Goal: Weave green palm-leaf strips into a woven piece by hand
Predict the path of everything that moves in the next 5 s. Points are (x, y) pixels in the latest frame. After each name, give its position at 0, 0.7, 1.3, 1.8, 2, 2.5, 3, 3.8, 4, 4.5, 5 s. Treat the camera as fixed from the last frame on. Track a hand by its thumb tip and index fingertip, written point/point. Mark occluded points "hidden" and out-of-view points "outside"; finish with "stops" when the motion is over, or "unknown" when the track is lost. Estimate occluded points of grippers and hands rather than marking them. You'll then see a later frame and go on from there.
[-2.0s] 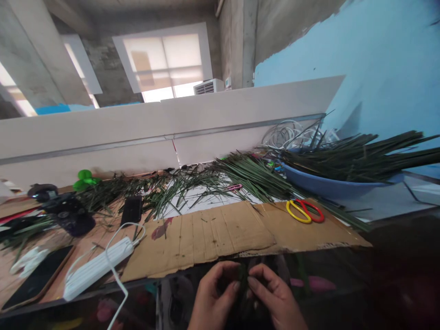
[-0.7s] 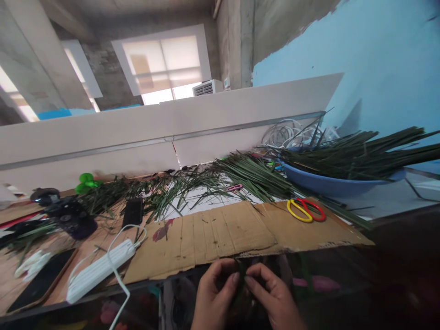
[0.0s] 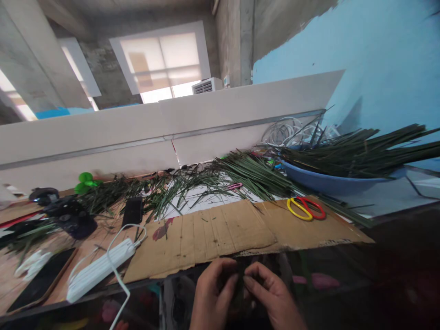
left hand: (235, 273)/(239, 272) (235, 277)/(242, 274) (234, 277)/(240, 276) (235, 273)/(237, 278) (235, 275)/(238, 278) (234, 272)/(236, 279) (236, 272)/(236, 282) (237, 269)/(234, 277) (237, 267)/(234, 277) (238, 273)/(237, 272) (235, 274)/(238, 276)
right hand: (245, 276)/(246, 285) (246, 274)/(246, 283) (247, 273)/(246, 278) (245, 275)/(244, 283) (245, 275)/(242, 282) (243, 276)/(239, 279) (246, 271)/(243, 274) (242, 274)/(240, 281) (243, 274)/(241, 283) (244, 271)/(243, 279) (244, 271)/(244, 279)

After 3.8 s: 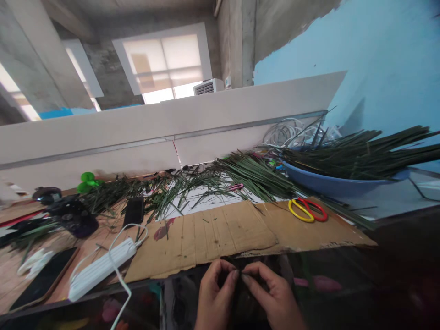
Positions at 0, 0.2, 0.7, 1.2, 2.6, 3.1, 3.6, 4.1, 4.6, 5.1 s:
left hand: (238, 270)/(235, 278) (238, 268)/(235, 278) (239, 274)/(238, 273) (236, 275)/(239, 277) (232, 282)/(236, 284) (231, 282)/(238, 283) (231, 282)/(239, 285) (232, 281)/(237, 283) (231, 282)/(234, 280) (236, 284)/(236, 283)
right hand: (243, 275)/(240, 282) (244, 275)/(242, 284) (245, 272)/(244, 280) (245, 272)/(244, 280) (245, 274)/(243, 280) (245, 277)/(240, 281) (245, 278)/(241, 283) (246, 279)/(241, 287) (247, 281)/(240, 286) (248, 284)/(242, 288)

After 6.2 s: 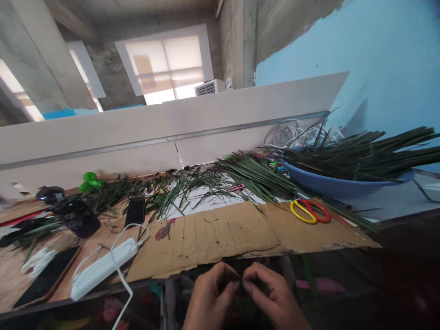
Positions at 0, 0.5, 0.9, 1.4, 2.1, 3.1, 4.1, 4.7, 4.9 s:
dark green woven palm-leaf piece: (241, 291) (238, 281) (237, 281) (238, 279) (235, 281) (234, 284) (233, 289) stops
left hand: (234, 285)/(241, 287) (222, 275)/(226, 267) (227, 265)/(225, 269) (237, 276)/(238, 274) (227, 268)/(230, 268) (226, 265)/(228, 265) (227, 274)/(228, 274) (224, 277)/(227, 274) (225, 278)/(227, 275)
right hand: (245, 282)/(245, 292) (251, 269)/(250, 278) (245, 271)/(244, 279) (242, 273)/(241, 279) (240, 272)/(238, 281) (240, 278)/(242, 287) (240, 289)/(243, 300) stops

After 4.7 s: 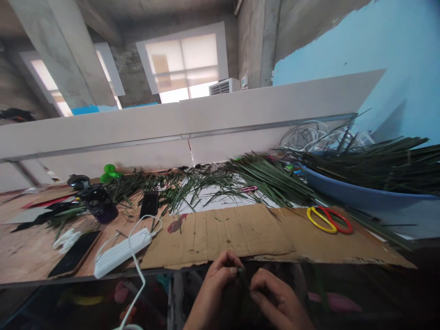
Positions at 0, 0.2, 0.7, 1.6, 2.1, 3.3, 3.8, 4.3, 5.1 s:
dark green woven palm-leaf piece: (244, 289) (244, 289) (244, 288) (247, 286) (249, 280) (245, 285) (247, 287) stops
left hand: (236, 274)/(239, 272) (237, 275)/(238, 273) (240, 269)/(240, 272) (244, 268)/(241, 275) (247, 283)/(245, 259) (241, 267)/(238, 276) (247, 273)/(241, 276) (244, 282)/(248, 275) (244, 273)/(242, 282)
right hand: (252, 289)/(255, 302) (252, 290)/(254, 302) (253, 288)/(255, 301) (254, 278)/(253, 289) (256, 272)/(253, 280) (248, 274)/(246, 283) (252, 273)/(252, 283) (255, 273)/(252, 280) (251, 277)/(249, 283)

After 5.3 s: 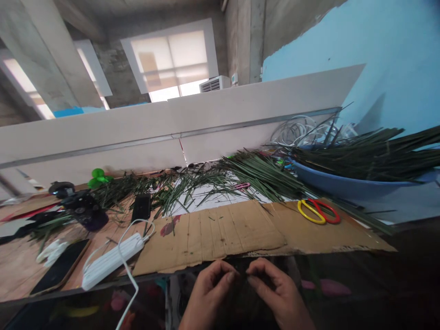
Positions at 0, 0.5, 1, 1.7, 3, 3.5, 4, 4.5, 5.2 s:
dark green woven palm-leaf piece: (243, 289) (243, 292) (246, 294) (245, 295) (240, 292) (240, 291) (240, 290) (237, 278) (240, 279)
left hand: (237, 273)/(237, 282) (241, 282)/(240, 286) (237, 279)/(243, 286) (229, 290)/(247, 282) (225, 283)/(239, 280) (227, 279)/(239, 279) (226, 281)/(238, 281) (219, 263)/(223, 266) (225, 272)/(230, 277)
right hand: (249, 275)/(249, 282) (250, 280)/(250, 285) (254, 286)/(252, 293) (253, 280)/(252, 287) (248, 278)/(244, 281) (247, 279)/(242, 279) (248, 278)/(242, 281) (254, 263)/(252, 265) (255, 261)/(253, 262)

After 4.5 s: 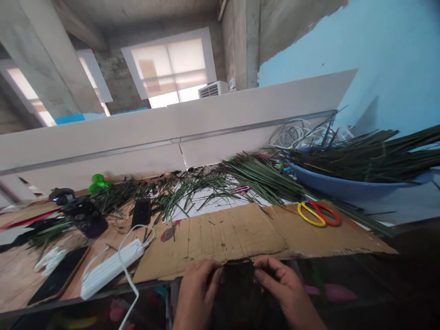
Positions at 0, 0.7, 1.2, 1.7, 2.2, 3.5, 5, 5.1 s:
left hand: (220, 269)/(225, 272) (226, 278)/(231, 283) (218, 264)/(235, 288) (231, 294)/(235, 292) (236, 276)/(233, 267) (235, 275)/(233, 272) stops
right hand: (255, 268)/(253, 270) (256, 266)/(254, 267) (255, 270)/(253, 271) (253, 271)/(254, 273) (247, 278)/(249, 283) (250, 277)/(247, 284) (249, 283)/(247, 289) (250, 282)/(247, 288)

